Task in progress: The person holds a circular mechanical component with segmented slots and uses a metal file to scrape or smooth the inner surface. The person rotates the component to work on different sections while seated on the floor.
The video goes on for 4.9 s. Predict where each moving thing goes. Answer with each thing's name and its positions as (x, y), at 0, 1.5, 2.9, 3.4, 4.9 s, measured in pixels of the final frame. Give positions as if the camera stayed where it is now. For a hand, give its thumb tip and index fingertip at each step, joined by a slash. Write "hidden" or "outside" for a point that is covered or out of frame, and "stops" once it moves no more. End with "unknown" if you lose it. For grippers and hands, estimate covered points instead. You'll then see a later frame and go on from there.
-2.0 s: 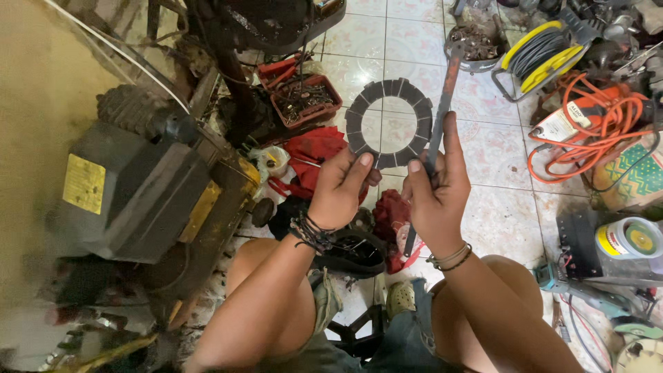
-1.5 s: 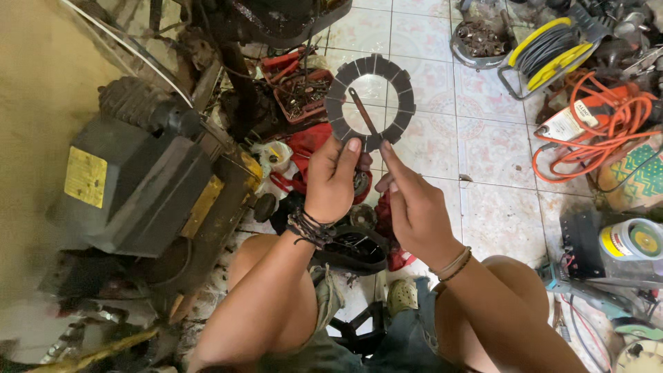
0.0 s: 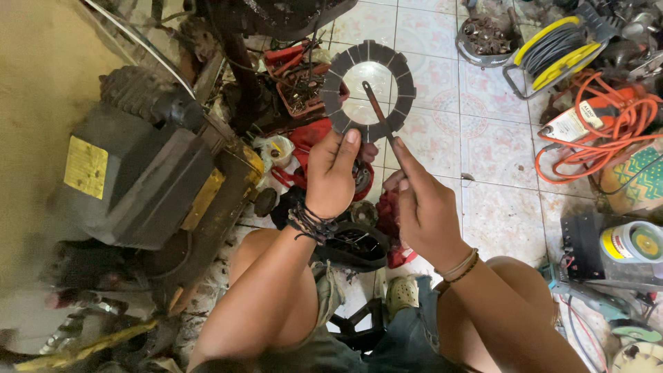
dark segmented clutch plate ring: (369, 91) (361, 86) (352, 85) stops
thin metal hacksaw blade: (383, 121) (367, 127) (364, 130) (369, 127) (363, 127)
left hand: (350, 130)/(370, 148) (347, 128)/(361, 147) (336, 125)/(354, 146) stops
right hand: (410, 181)/(398, 143) (406, 190)/(386, 151) (401, 192)/(383, 152) (403, 186)/(386, 149) (402, 190)/(380, 153)

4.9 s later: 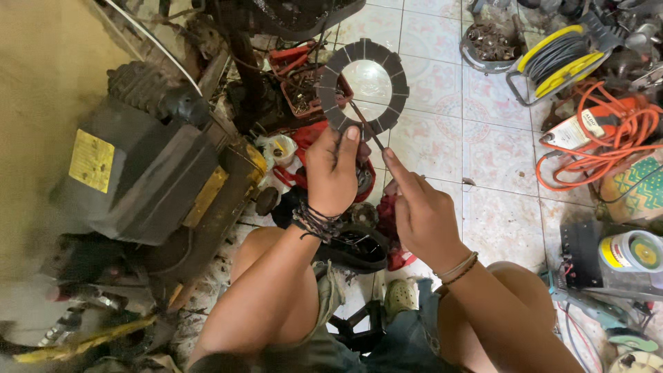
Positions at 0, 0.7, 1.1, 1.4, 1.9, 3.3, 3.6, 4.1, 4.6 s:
dark segmented clutch plate ring: (363, 88) (359, 87) (358, 86) (360, 86) (363, 89) (359, 87) (349, 82) (354, 84) (349, 82)

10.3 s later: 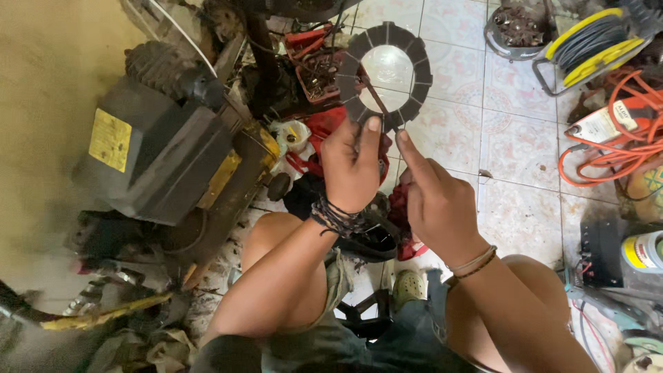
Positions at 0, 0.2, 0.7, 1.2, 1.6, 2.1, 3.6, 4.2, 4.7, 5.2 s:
dark segmented clutch plate ring: (384, 76) (337, 60) (444, 110) (374, 79) (383, 78) (368, 73) (363, 79) (375, 83) (375, 84) (368, 79)
thin metal hacksaw blade: (384, 110) (387, 143) (500, 117) (480, 100) (401, 108) (390, 123) (386, 127) (388, 126) (384, 122) (382, 126)
left hand: (369, 112)/(383, 135) (325, 104)/(343, 123) (412, 150)/(410, 165) (329, 105)/(344, 119) (335, 107)/(353, 118) (327, 103)/(345, 113) (334, 102)/(351, 116) (347, 105)/(361, 116) (346, 107)/(360, 121) (337, 104)/(351, 116)
right hand: (424, 178)/(402, 136) (425, 192)/(399, 155) (475, 133)/(530, 91) (472, 158)/(484, 116) (439, 171)/(419, 132) (432, 178)/(406, 143) (425, 185)/(400, 150) (427, 185)/(402, 148) (422, 181)/(399, 143) (422, 182)/(397, 148)

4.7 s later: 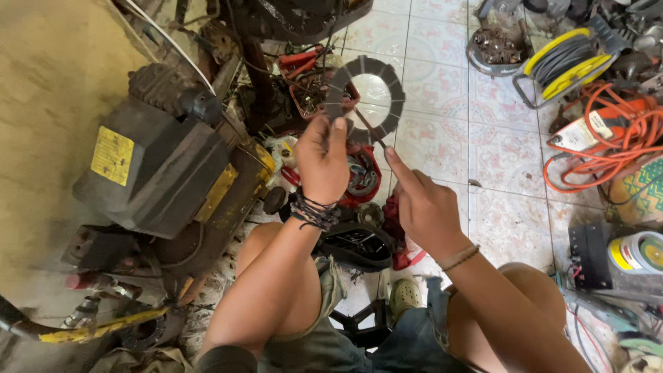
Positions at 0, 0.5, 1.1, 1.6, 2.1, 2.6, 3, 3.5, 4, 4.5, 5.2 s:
dark segmented clutch plate ring: (364, 98) (357, 94) (360, 95) (366, 101) (354, 93) (348, 92) (363, 100) (334, 81) (375, 94) (376, 97) (366, 94)
thin metal hacksaw blade: (373, 133) (371, 136) (371, 131) (370, 130) (375, 137) (374, 141) (370, 130) (414, 121) (433, 121) (394, 124) (381, 136)
left hand: (337, 120)/(350, 132) (329, 117)/(342, 128) (336, 116)/(348, 129) (334, 119)/(350, 132) (330, 115)/(341, 130) (316, 117)/(330, 130) (340, 119)/(356, 128) (301, 111)/(314, 118) (336, 118)/(350, 124) (340, 122)/(352, 132) (337, 116)/(351, 129)
right hand: (411, 187)/(387, 152) (411, 188)/(386, 156) (408, 186)/(385, 152) (407, 184)/(383, 151) (411, 187)/(388, 157) (407, 190)/(388, 160) (404, 180)/(384, 149) (444, 180)/(428, 147) (448, 178)/(443, 148) (424, 181)/(410, 147) (422, 189)/(397, 155)

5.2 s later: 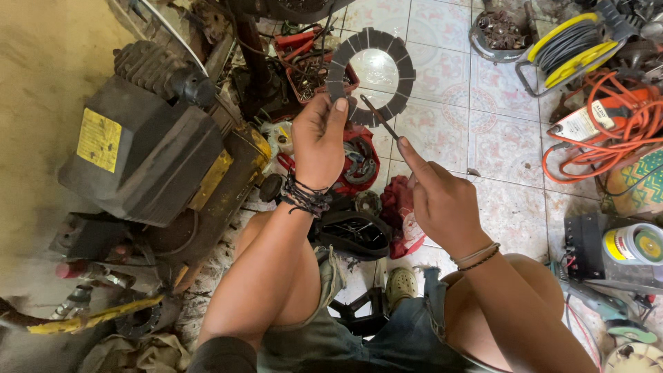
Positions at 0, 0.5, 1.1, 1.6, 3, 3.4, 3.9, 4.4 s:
dark segmented clutch plate ring: (370, 77) (373, 80) (337, 61) (353, 63) (335, 55) (344, 59) (354, 60) (322, 53)
thin metal hacksaw blade: (384, 122) (384, 122) (387, 133) (381, 133) (386, 117) (391, 116) (387, 105) (392, 116)
left hand: (338, 101)/(353, 115) (342, 105)/(355, 114) (306, 99)/(322, 109) (328, 96)/(347, 106) (341, 99)/(344, 90) (350, 104)/(355, 99) (354, 103)/(357, 97) (319, 97)/(324, 86)
right hand: (426, 180)/(401, 144) (425, 177)/(401, 142) (429, 188)/(406, 156) (419, 187)/(397, 153) (413, 179)/(401, 144) (416, 175)/(402, 140) (407, 168)/(399, 131) (417, 175)/(407, 136)

